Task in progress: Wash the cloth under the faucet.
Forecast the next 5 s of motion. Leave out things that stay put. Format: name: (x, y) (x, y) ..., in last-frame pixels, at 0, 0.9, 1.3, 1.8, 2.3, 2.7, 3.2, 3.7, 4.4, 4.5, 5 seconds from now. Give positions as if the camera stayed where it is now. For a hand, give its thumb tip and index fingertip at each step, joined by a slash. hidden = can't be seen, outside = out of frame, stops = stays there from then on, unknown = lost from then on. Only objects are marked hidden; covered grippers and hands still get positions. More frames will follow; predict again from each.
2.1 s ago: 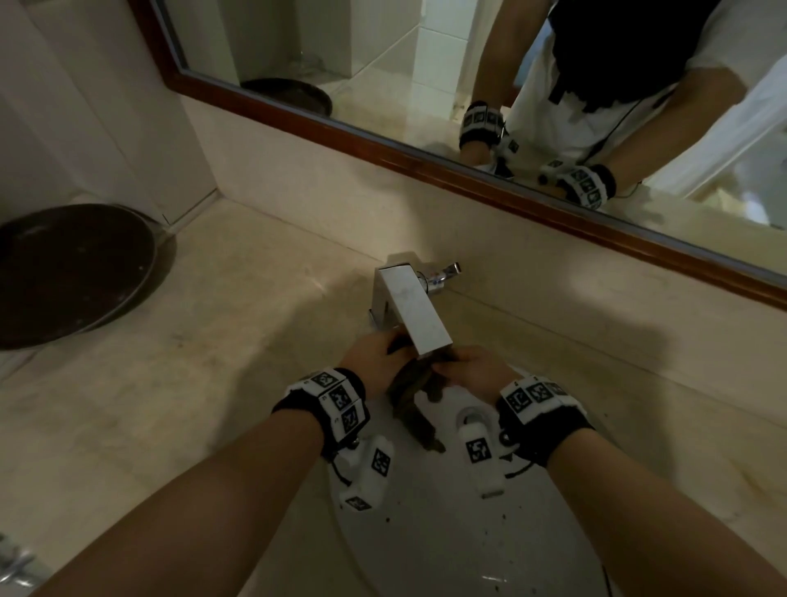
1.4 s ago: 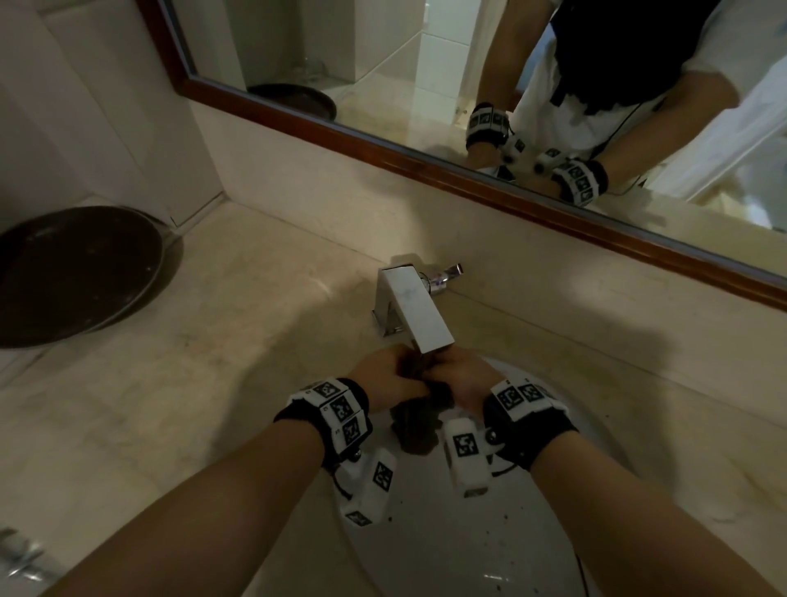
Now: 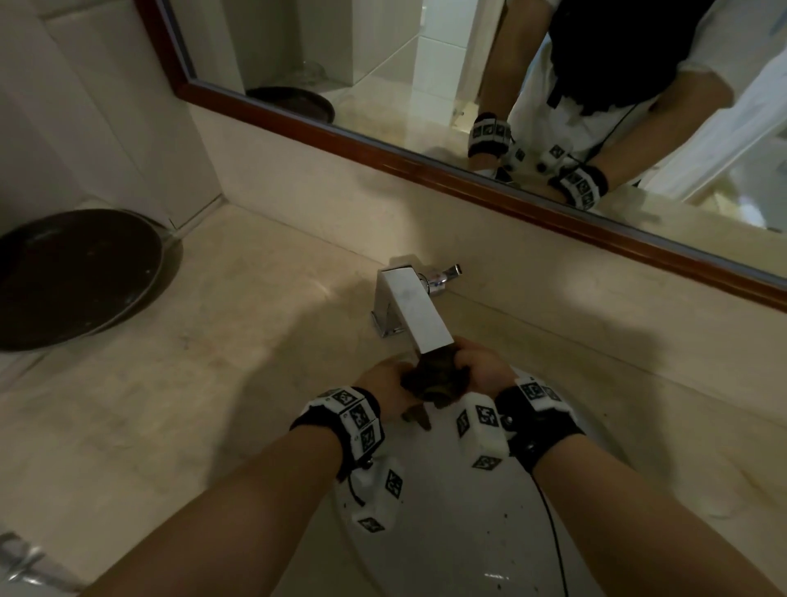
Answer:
dark gray-brown cloth: (434, 379) (424, 370) (420, 371) (422, 372) (423, 379) (417, 379) (423, 375) (419, 377) (409, 366) (422, 368) (438, 369)
left hand: (432, 392)/(421, 377) (415, 369)/(413, 337) (448, 395)/(437, 380) (423, 389)/(424, 367) (432, 395)/(428, 375) (417, 388)/(412, 382) (407, 395)/(414, 377) (429, 379)/(436, 357) (416, 382)/(428, 349) (431, 376)/(435, 355) (434, 374)/(440, 353)
right hand: (457, 368)/(433, 349) (419, 381)/(427, 352) (431, 376)/(419, 345) (424, 381)/(420, 351) (408, 409)/(410, 410) (411, 395)/(418, 396) (415, 408)/(416, 386) (407, 403)/(411, 407) (407, 378)/(409, 357) (402, 386)/(396, 372) (433, 382)/(424, 376)

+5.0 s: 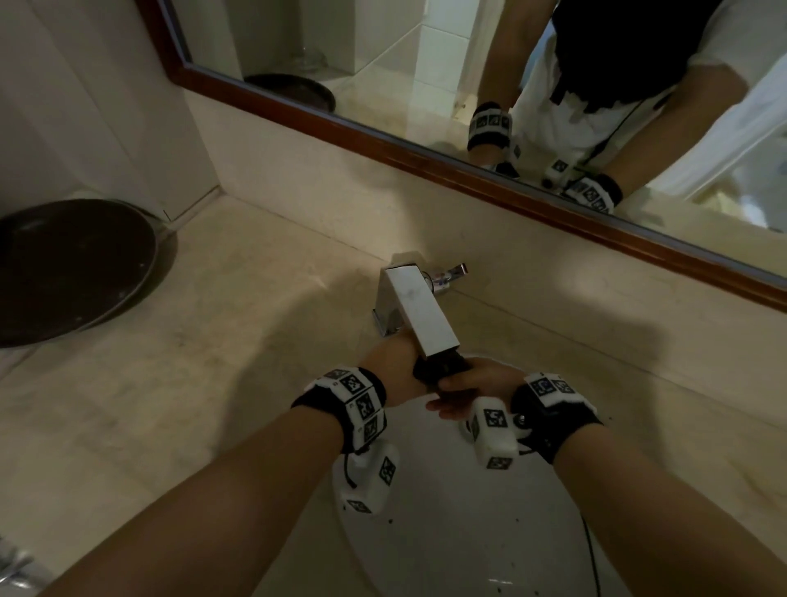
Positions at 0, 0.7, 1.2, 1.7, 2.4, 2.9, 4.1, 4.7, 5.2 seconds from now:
dark gray-brown cloth: (441, 370) (409, 369) (424, 379) (422, 379) (410, 373) (415, 373) (426, 378) (422, 384) (423, 390)
left hand: (438, 376)/(444, 354) (407, 385)/(421, 348) (427, 387)/(426, 375) (418, 386)/(413, 383) (401, 399)/(415, 342) (411, 390)/(422, 362) (428, 389)/(423, 380) (416, 416)/(408, 371) (426, 419)/(411, 378)
right hand: (437, 384)/(428, 377) (396, 391)/(394, 384) (414, 410)/(424, 402) (421, 395)/(428, 390) (415, 356)/(426, 363) (421, 361)/(417, 349) (417, 397)/(426, 387) (447, 350)/(448, 312) (446, 302)/(452, 256)

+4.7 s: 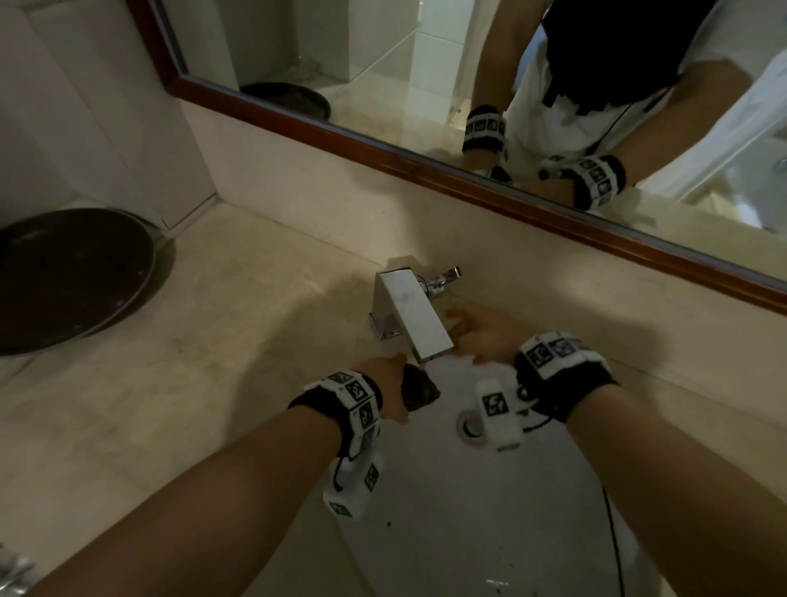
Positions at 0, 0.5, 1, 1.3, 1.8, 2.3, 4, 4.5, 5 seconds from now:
dark gray-brown cloth: (418, 386) (419, 392) (428, 368) (425, 370) (426, 388) (428, 394) (553, 473) (547, 466) (542, 459)
left hand: (412, 419)/(404, 373) (423, 421)/(407, 381) (439, 389)/(425, 359) (424, 389)/(427, 352) (433, 401)/(430, 384) (429, 399)/(421, 396) unknown
right hand: (442, 353)/(443, 314) (441, 305)/(445, 260) (448, 272)/(444, 275) (449, 274)/(443, 270) (421, 421)/(423, 411) (424, 417)/(430, 409) (525, 520)/(521, 494) unknown

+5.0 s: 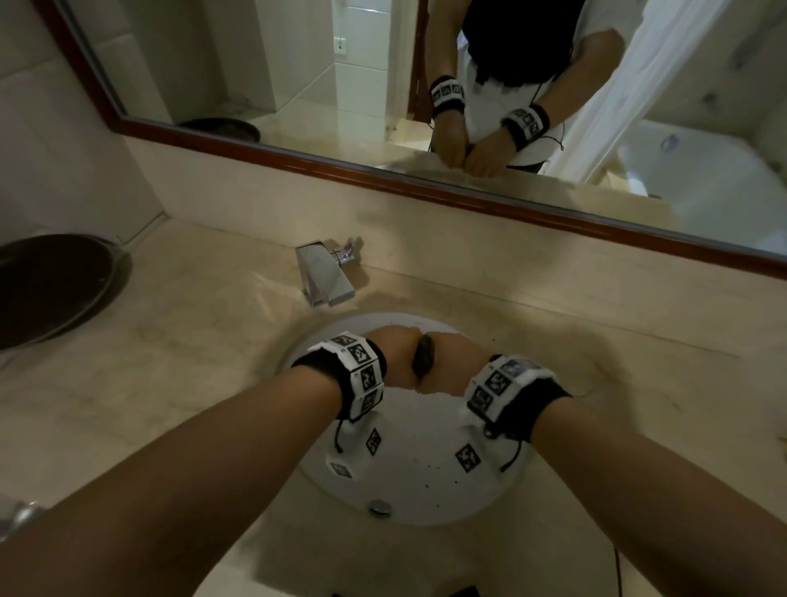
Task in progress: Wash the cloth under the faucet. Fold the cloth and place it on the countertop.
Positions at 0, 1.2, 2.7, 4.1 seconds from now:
dark gray-brown cloth: (423, 357) (430, 366) (229, 411) (118, 354)
left hand: (413, 377)/(411, 351) (419, 374)/(417, 368) (241, 396)/(235, 384) (118, 378)/(114, 386)
right hand: (416, 386)/(420, 364) (428, 378)/(435, 379) (225, 355)/(217, 361) (155, 370)/(164, 368)

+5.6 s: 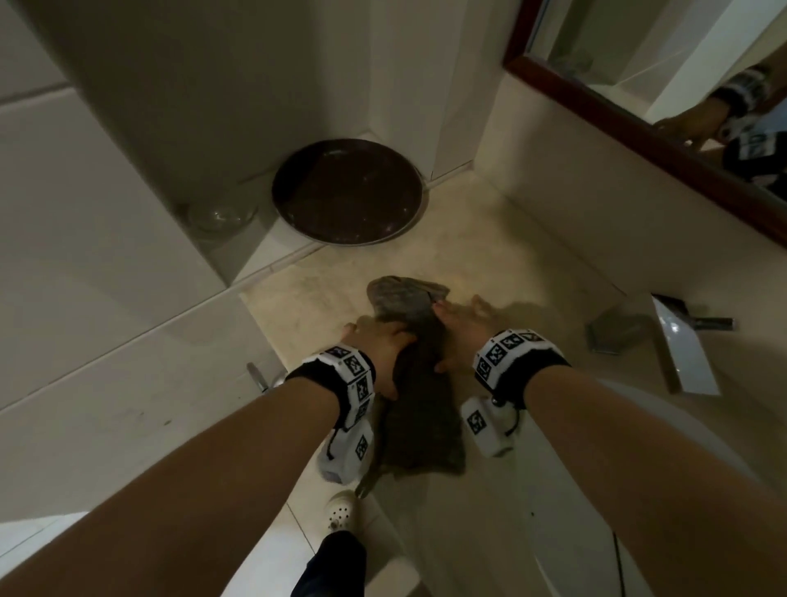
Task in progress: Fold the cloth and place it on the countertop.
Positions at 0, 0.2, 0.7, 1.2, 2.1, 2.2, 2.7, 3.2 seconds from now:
dark gray-brown cloth: (418, 377) (413, 372) (408, 365) (416, 327) (409, 312) (413, 316) (408, 320) (379, 225)
left hand: (399, 398)/(416, 336) (383, 409)/(406, 332) (407, 398)/(412, 398) (392, 302)/(395, 293) (394, 356)/(396, 335) (397, 332)/(393, 329) (388, 319)/(372, 303) (345, 234)/(351, 232)
right hand: (430, 368)/(436, 303) (436, 374)/(444, 302) (435, 448)/(433, 434) (433, 295)/(430, 292) (428, 350)/(422, 341) (434, 336)/(430, 335) (422, 323)/(437, 306) (411, 226)/(410, 221)

